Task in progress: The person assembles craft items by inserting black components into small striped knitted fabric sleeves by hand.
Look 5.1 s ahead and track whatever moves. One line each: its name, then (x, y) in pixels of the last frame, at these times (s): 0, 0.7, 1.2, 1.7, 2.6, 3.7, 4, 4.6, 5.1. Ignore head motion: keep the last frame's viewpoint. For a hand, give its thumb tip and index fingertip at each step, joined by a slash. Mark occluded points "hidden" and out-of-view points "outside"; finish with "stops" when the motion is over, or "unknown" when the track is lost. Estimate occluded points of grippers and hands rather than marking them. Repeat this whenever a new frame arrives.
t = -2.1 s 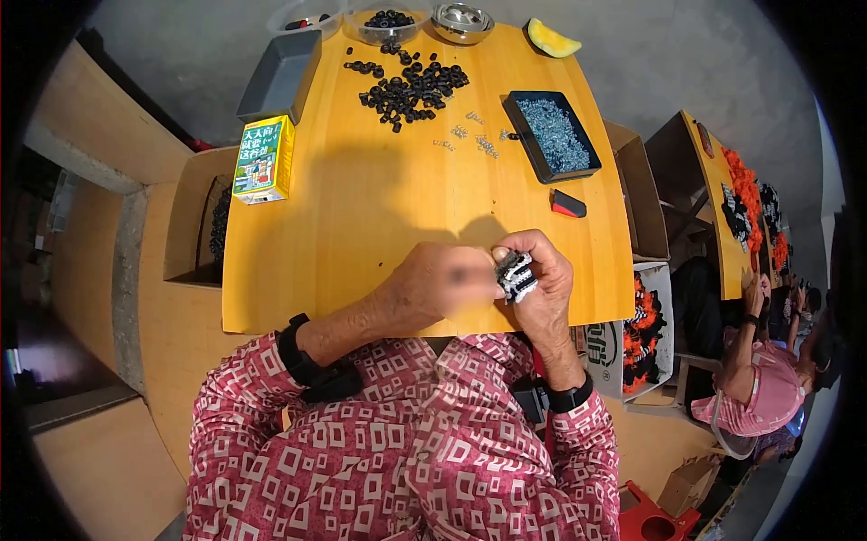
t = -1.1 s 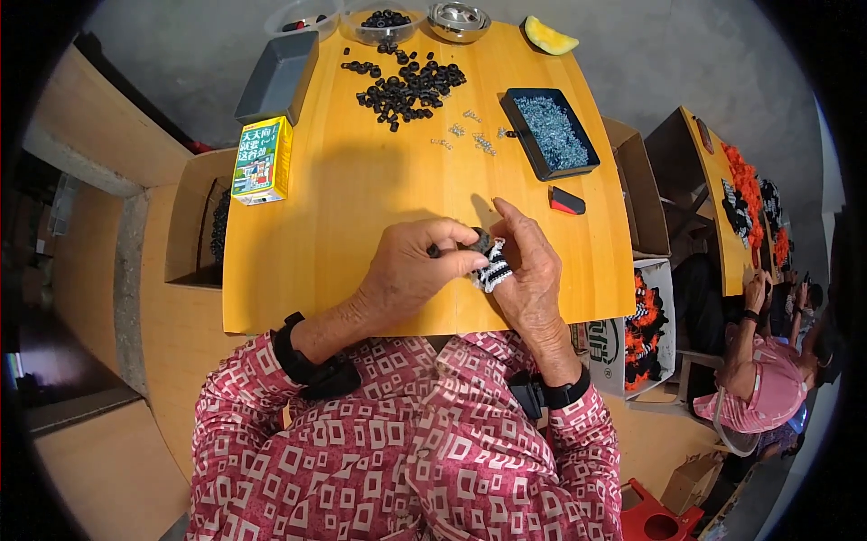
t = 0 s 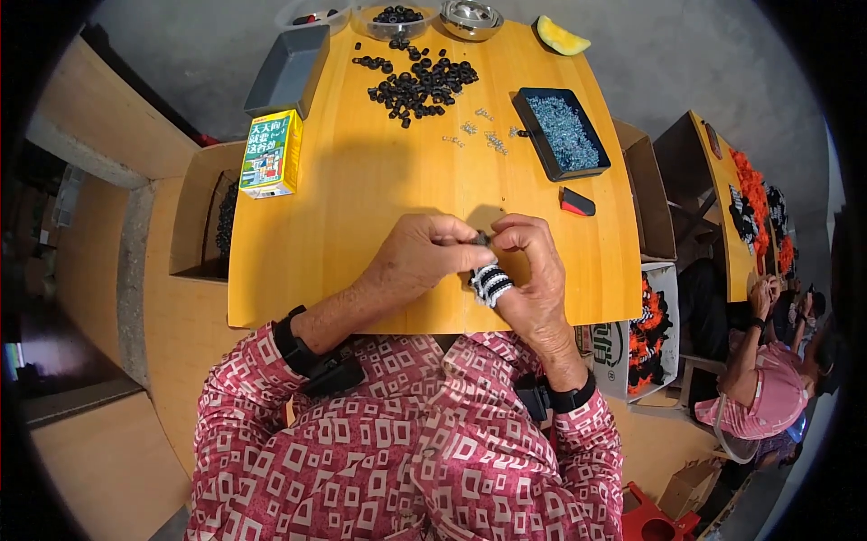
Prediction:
left hand: (480, 246)/(477, 248) (470, 240)/(469, 249) (473, 234)/(477, 243) (480, 262)/(472, 270) (478, 263)/(467, 275) (476, 242)/(472, 254) (466, 224)/(471, 240) (461, 221)/(469, 235) (468, 223)/(477, 234)
right hand: (488, 265)/(506, 241) (503, 265)/(505, 258) (484, 275)/(497, 268) (481, 281)/(492, 273) (484, 284)/(500, 271) (767, 291)/(793, 324) (732, 316)/(769, 346) (727, 316)/(705, 291) (696, 272)/(619, 205)

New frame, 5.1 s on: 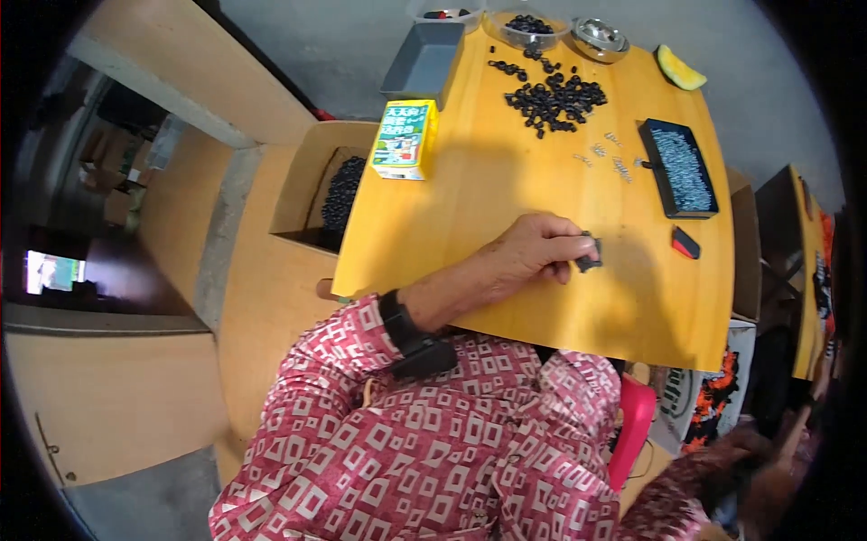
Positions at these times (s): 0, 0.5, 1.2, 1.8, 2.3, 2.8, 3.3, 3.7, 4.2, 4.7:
small dark gray flat pad: (588, 252) (583, 256) (592, 270) (596, 285) (600, 288) (647, 272) (697, 279) (701, 287) stops
left hand: (589, 245)/(593, 258) (579, 246)/(582, 257) (588, 256)/(592, 272) (594, 292)/(591, 294) (590, 285)/(592, 288) (587, 276)/(590, 284) (581, 273)/(596, 259) (588, 255)/(603, 264) (580, 235)/(604, 246) (581, 244)/(591, 247)
right hand: (777, 337)/(725, 255) (749, 305)/(681, 231) (634, 278)/(630, 248) (610, 290)/(609, 283) (623, 291)/(619, 285) (659, 289)/(662, 285) (715, 313)/(717, 282) (659, 316)/(661, 281) (592, 276)/(593, 258) (598, 277)/(607, 255)

